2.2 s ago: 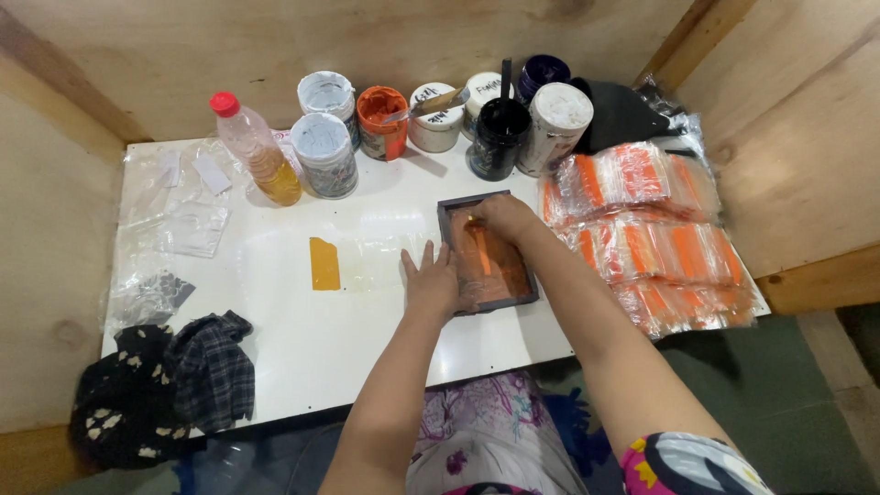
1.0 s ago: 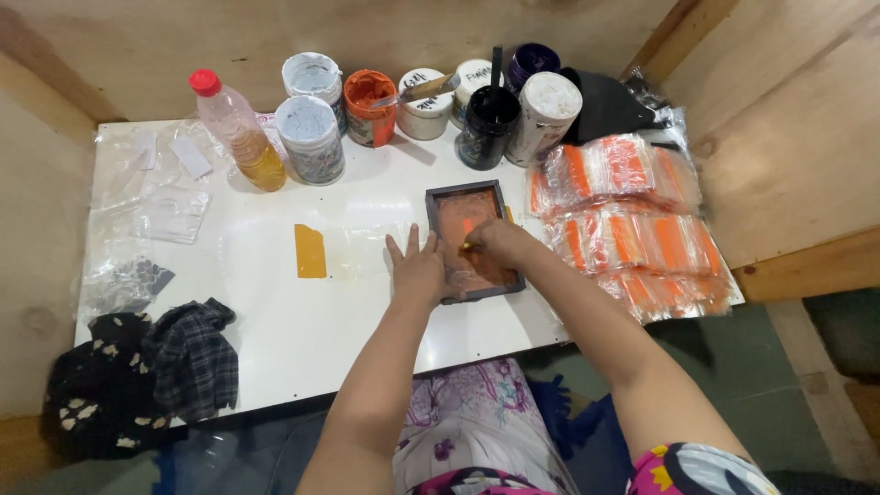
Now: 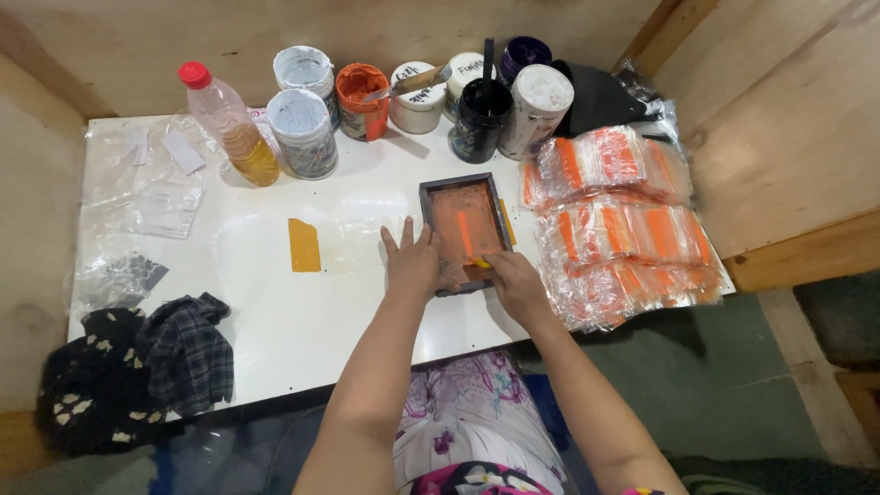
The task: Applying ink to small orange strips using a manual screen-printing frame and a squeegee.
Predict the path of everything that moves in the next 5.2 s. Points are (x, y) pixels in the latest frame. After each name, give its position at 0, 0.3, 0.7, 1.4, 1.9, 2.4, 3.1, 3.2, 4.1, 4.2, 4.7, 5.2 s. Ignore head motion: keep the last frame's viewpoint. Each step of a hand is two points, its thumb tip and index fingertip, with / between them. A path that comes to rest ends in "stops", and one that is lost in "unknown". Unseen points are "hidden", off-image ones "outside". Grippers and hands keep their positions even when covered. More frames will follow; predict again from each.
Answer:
right hand: (489, 270)/(484, 259) (490, 268)/(484, 256) (492, 270)/(487, 260) (487, 274)/(482, 269) (477, 276)/(469, 272) (493, 268)/(487, 261) (492, 264)/(487, 259) (491, 265)/(486, 260) (492, 260)/(489, 252) (494, 261)/(488, 255) stops

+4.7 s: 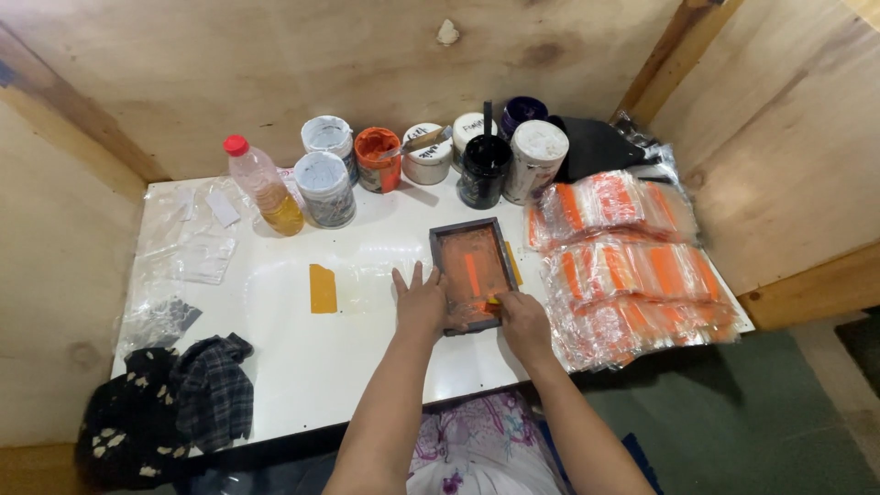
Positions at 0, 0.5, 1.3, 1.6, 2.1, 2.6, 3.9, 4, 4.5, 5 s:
small yellow squeegee: (494, 302) (491, 302) (488, 258) (470, 244) (473, 272) (473, 243) (473, 302) (480, 288) (496, 296) (496, 292)
left hand: (461, 321)/(444, 277) (459, 322)/(443, 274) (447, 317)/(446, 275) (454, 323)/(446, 277) (455, 325)/(446, 277) (445, 320)/(446, 278) (435, 318)/(445, 277) (432, 316)/(445, 278) (447, 320)/(444, 276) (450, 322)/(444, 277)
right hand: (501, 305)/(495, 299) (501, 305)/(497, 301) (490, 264)/(490, 248) (474, 259)/(468, 243) (485, 299)/(480, 278) (473, 257)/(469, 244) (480, 314)/(475, 299) (481, 298)/(478, 290) (506, 305)/(501, 294) (506, 300)/(503, 294)

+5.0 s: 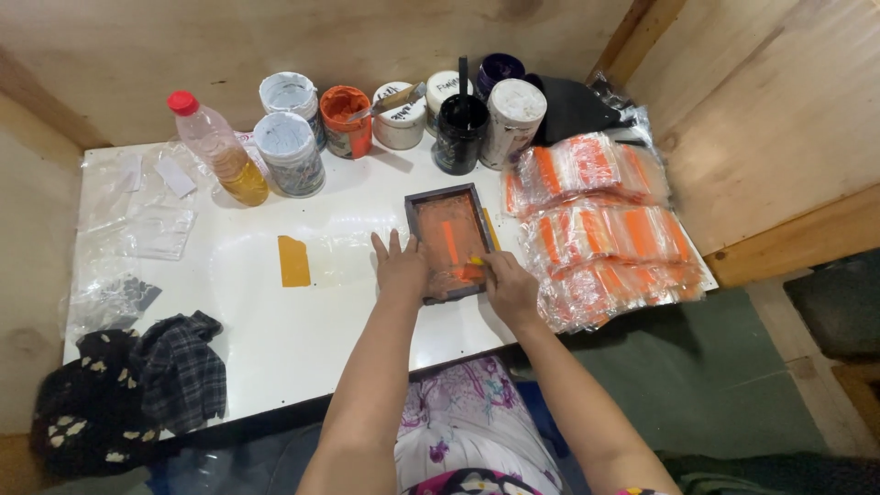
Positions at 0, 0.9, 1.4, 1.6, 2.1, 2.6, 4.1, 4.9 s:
small yellow squeegee: (476, 260) (461, 197) (459, 220) (465, 246) (474, 266) (466, 267) (470, 272) (472, 279)
right hand: (486, 267)/(482, 261) (475, 203)/(465, 193) (474, 222)/(471, 224) (482, 255)/(479, 252) (487, 274)/(476, 265) (489, 271)/(487, 276) (484, 277)/(476, 271) (482, 286)/(475, 275)

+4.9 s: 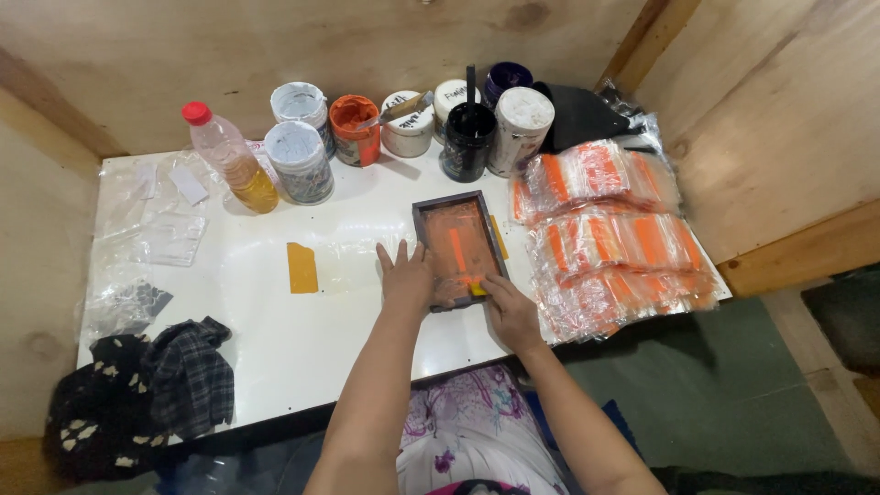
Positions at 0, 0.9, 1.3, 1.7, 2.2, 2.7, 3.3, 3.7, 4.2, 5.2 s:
dark screen-printing frame with orange mesh: (459, 250) (459, 250) (459, 250) (464, 253) (465, 252) (466, 250) (477, 238) (449, 209) (412, 256) (419, 252)
small yellow squeegee: (478, 287) (441, 294) stops
left hand: (447, 292)/(430, 252) (421, 302)/(408, 277) (430, 304)/(424, 276) (431, 305)/(424, 279) (432, 306)/(424, 279) (433, 305)/(424, 279) (426, 302)/(422, 274) (394, 291)/(385, 272) (410, 318)/(380, 283) (409, 311)/(395, 286)
right hand: (489, 295)/(482, 283) (511, 280)/(510, 274) (497, 271)/(507, 268) (500, 274)/(507, 272) (504, 273)/(509, 270) (506, 273)/(508, 271) (516, 263)/(517, 262) (493, 231)/(494, 232) (455, 276)/(459, 273) (459, 276)/(462, 279)

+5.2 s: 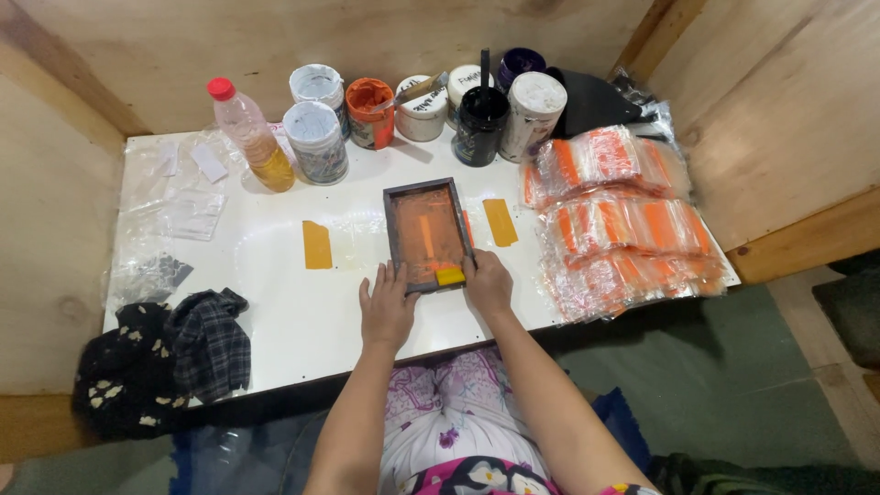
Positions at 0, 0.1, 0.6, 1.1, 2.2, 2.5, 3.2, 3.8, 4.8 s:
small yellow squeegee: (450, 275) (450, 275) (450, 275) (450, 275) (450, 275) (450, 275) (450, 275) (439, 253) (445, 247)
left hand: (417, 290)/(404, 266) (416, 290)/(404, 266) (417, 291)/(404, 265) (416, 289)/(405, 265) (421, 287)/(405, 265) (420, 286)/(406, 264) (437, 302)/(425, 280) (425, 297)/(422, 281) (422, 298)/(424, 282)
right hand: (466, 257)/(469, 261) (467, 257)/(469, 263) (468, 258)/(471, 262) (468, 257)/(471, 259) (470, 258)/(473, 258) (469, 258)/(473, 258) (458, 269)/(460, 254) (447, 252)/(443, 248) (448, 249)/(445, 241)

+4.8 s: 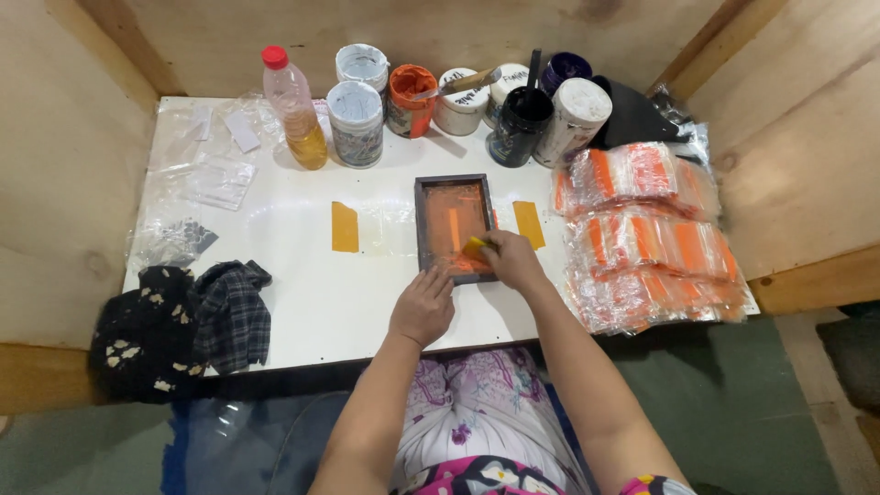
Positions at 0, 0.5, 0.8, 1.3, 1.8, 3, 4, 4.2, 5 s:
small yellow squeegee: (477, 249) (470, 262) (470, 228) (458, 215) (451, 208) (451, 219) (469, 193) (468, 191) (471, 210)
right hand: (481, 251)/(478, 242) (478, 266)/(469, 259) (479, 227)/(477, 219) (464, 219)/(459, 214) (457, 225)/(454, 209) (469, 236)/(458, 224) (480, 195)/(473, 192) (478, 193)/(474, 194) (483, 213)/(476, 207)

